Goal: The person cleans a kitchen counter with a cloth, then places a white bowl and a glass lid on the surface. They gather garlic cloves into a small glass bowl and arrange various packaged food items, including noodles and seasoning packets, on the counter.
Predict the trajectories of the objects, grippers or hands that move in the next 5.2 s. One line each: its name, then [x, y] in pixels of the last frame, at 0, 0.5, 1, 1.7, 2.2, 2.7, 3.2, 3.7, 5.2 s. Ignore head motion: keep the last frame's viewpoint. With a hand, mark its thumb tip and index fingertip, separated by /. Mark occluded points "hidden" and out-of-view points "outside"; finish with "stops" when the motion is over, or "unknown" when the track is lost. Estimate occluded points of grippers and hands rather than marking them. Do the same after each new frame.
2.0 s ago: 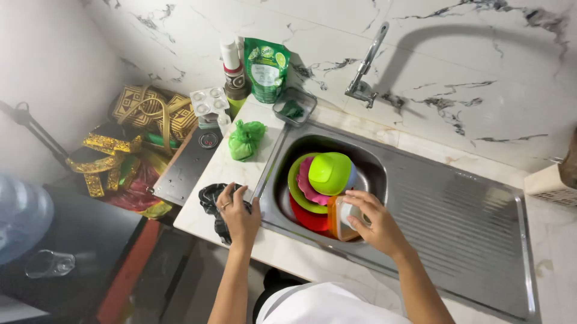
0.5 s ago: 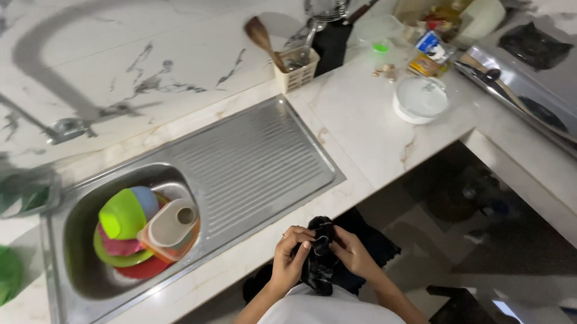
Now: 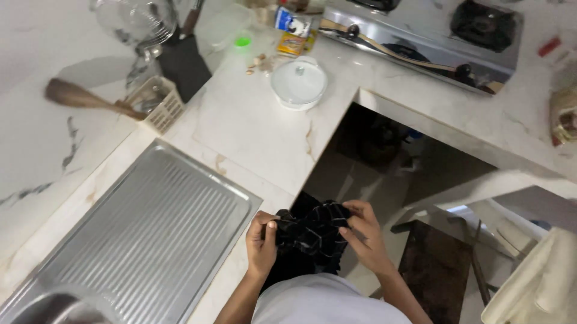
black striped cloth: [311, 229] [406, 167] [451, 125] [512, 85] [486, 104] [497, 50] stops
white bowl with handles: [298, 86] [298, 86] [298, 86] [298, 86] [298, 86] [298, 86] [287, 79] [272, 83] [237, 119]
round glass lid with knob: [299, 79] [299, 79] [299, 79] [299, 79] [299, 79] [299, 79] [286, 74] [271, 79] [234, 117]
left hand: [274, 220]/[278, 221] [366, 137]/[381, 128] [425, 86]/[448, 75] [477, 94]/[490, 85] [453, 109]/[459, 95] [339, 134]/[337, 128] [300, 158]/[298, 154] [269, 100]/[262, 103] [247, 146]/[238, 152]
right hand: [342, 226]/[347, 232] [449, 160]/[459, 160] [510, 132]/[513, 115] [540, 106]/[553, 93] [496, 110]/[506, 107] [364, 103]/[361, 92] [312, 62]/[308, 66] [283, 57]/[273, 70] [252, 81]/[242, 97]

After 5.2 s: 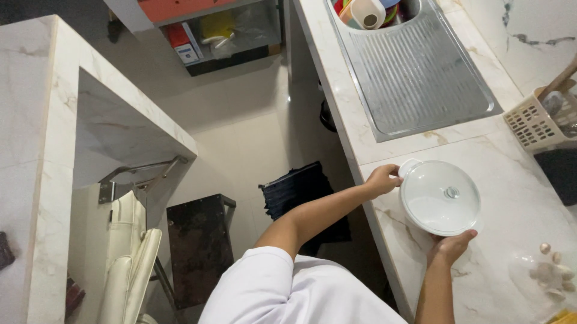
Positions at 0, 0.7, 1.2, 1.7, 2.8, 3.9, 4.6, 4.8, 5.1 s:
white bowl with handles: [439, 200] [432, 210] [427, 240] [443, 283] stops
round glass lid with knob: [443, 196] [437, 208] [433, 238] [448, 280] stops
left hand: [402, 179]/[402, 171] [405, 175]/[408, 169] [400, 205]/[390, 208] [352, 256]/[349, 257] outside outside outside outside outside
right hand: [479, 234]/[465, 221] [464, 248]/[445, 232] [447, 303]/[432, 280] outside outside outside outside outside outside

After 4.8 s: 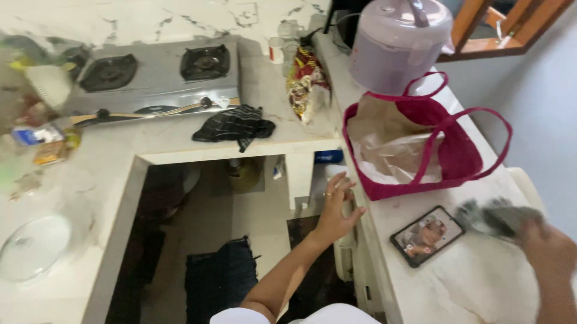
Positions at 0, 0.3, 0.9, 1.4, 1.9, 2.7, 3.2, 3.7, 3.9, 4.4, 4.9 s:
white bowl with handles: [38, 248] [38, 248] [38, 248] [38, 248] [38, 248] [38, 248] [38, 248] [38, 248] [38, 248] [40, 264] [32, 269]
round glass lid with knob: [33, 247] [33, 247] [33, 247] [33, 247] [33, 247] [33, 247] [33, 247] [33, 247] [33, 247] [34, 266] [26, 268]
green checked cloth: [498, 219] [452, 273] outside outside outside [124, 247] [125, 147] [73, 149] [50, 158] [65, 155] [2, 208]
left hand: [365, 208]/[355, 183] [332, 265]/[325, 241] outside outside outside [52, 282]/[43, 274] outside outside [10, 289]/[1, 297] [16, 307]/[24, 314] outside/[8, 311]
right hand: [527, 221]/[530, 238] [454, 234]/[448, 246] outside outside outside [155, 225]/[154, 235] [153, 154]/[164, 156] [89, 184]/[83, 170] [75, 196]/[62, 186] [91, 186]/[81, 176] [49, 235]/[24, 236]

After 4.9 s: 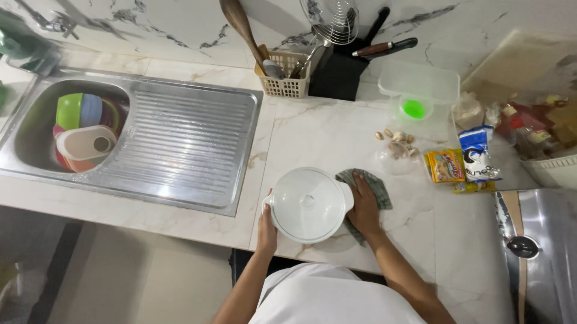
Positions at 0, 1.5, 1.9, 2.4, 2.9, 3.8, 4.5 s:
black striped cloth: outside outside outside outside outside [469, 250] [519, 245]
white bowl with handles: [308, 206] [314, 201] [321, 207] stops
round glass lid with knob: [308, 203] [314, 200] [321, 205] stops
green checked cloth: [365, 198] [370, 183] [415, 240] [438, 248] stops
left hand: [265, 204]/[275, 194] [268, 198]/[276, 189] [266, 188]/[265, 177] [393, 234]/[399, 231] [415, 268]/[421, 268] [439, 260]/[444, 251] [431, 178]/[427, 150]
right hand: [348, 202]/[349, 182] [352, 186]/[351, 177] [404, 239]/[406, 231] outside outside [461, 261]/[491, 233] [522, 249]/[525, 242]

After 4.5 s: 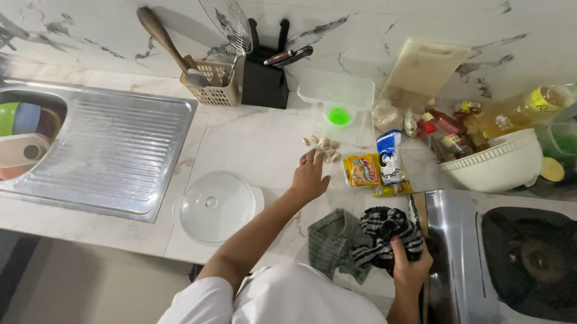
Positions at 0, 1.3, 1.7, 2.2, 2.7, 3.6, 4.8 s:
black striped cloth: [389, 236] [299, 257] [278, 245] [241, 234] [250, 210] [225, 187] [213, 236]
small clear bowl: [321, 163] [320, 214] [153, 222] [160, 229] [122, 224] [148, 232] [148, 232]
left hand: [328, 180]/[322, 153] [317, 221]/[322, 196] [105, 233]/[134, 200] [126, 237]/[155, 211] [92, 236]/[112, 210] [217, 199]/[195, 177] [216, 205]/[192, 181]
right hand: [396, 239]/[402, 233] [318, 225]/[320, 212] [302, 219]/[298, 216] [269, 204]/[265, 203] [277, 182]/[275, 179] [253, 176]/[258, 164] [248, 217]/[248, 205]

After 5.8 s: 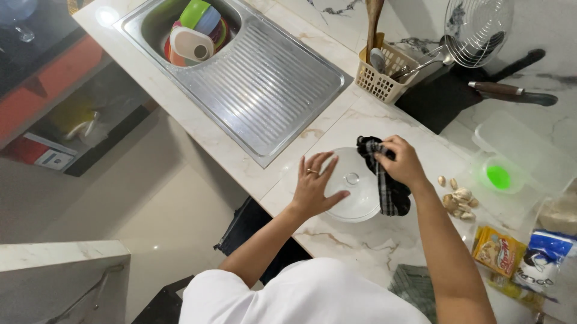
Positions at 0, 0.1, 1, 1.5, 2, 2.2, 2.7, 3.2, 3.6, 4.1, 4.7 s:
black striped cloth: [386, 176] [393, 174] [361, 172] [341, 194] [363, 167] [341, 195] [359, 201] [377, 261] [388, 267] [417, 260] [377, 258]
round glass lid with knob: [352, 182] [351, 180] [304, 151] [303, 154] [334, 171] [348, 172] [344, 178] [365, 205] [391, 211] [373, 190] [375, 200]
left hand: [348, 192]/[336, 158] [357, 196]/[351, 165] [289, 147]/[303, 143] [289, 150]/[301, 148] [322, 164]/[346, 154] [331, 172]/[353, 165] [329, 178]/[351, 175] [341, 189]/[362, 192] [333, 180]/[378, 179] [323, 170]/[334, 163] [338, 176]/[340, 164]
right hand: [376, 156]/[378, 147] [389, 157]/[393, 149] [347, 178]/[345, 163] [334, 202]/[328, 190] [358, 161]/[372, 154] [318, 212]/[324, 196] [329, 223]/[338, 207] [384, 229]/[380, 223] [408, 238]/[400, 240] [432, 235]/[425, 234] [385, 226]/[382, 224]

